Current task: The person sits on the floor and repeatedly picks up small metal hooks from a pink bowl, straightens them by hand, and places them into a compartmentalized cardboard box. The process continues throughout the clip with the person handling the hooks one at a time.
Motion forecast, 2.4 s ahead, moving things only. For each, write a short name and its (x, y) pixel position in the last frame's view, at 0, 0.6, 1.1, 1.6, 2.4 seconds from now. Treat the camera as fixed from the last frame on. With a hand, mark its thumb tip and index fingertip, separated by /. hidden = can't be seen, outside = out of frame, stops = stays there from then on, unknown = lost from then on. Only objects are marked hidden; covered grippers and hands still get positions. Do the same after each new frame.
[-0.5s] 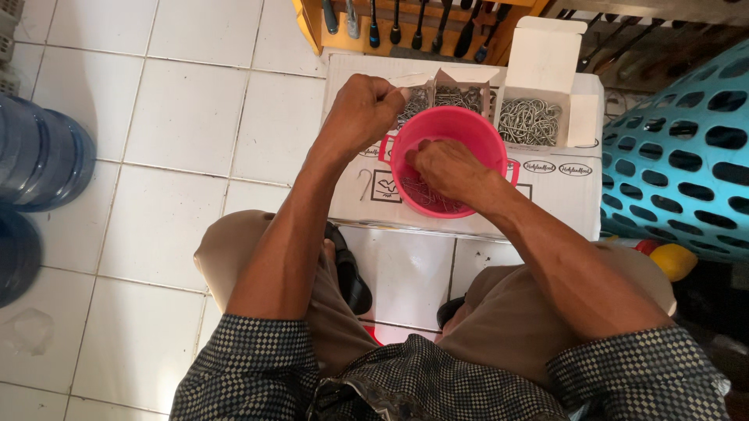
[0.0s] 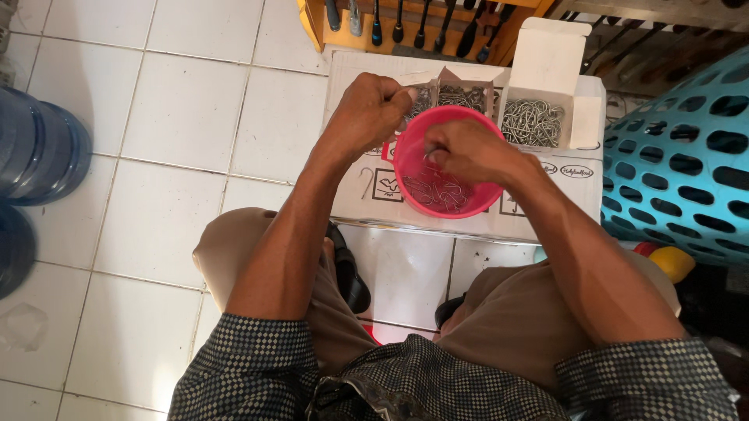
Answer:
pink plastic bowl: (451, 161) (451, 161) (451, 161) (442, 189) (448, 179)
small metal hook: (429, 152) (447, 118) (472, 92) hidden hidden
left hand: (414, 91)/(387, 117) (440, 133)/(437, 140) (425, 108)/(410, 118) (387, 154)/(391, 146) (389, 152)/(393, 150)
right hand: (435, 157)/(442, 165) (452, 105)/(455, 108) (483, 86)/(482, 93) (483, 92)/(479, 97) (461, 109)/(464, 119)

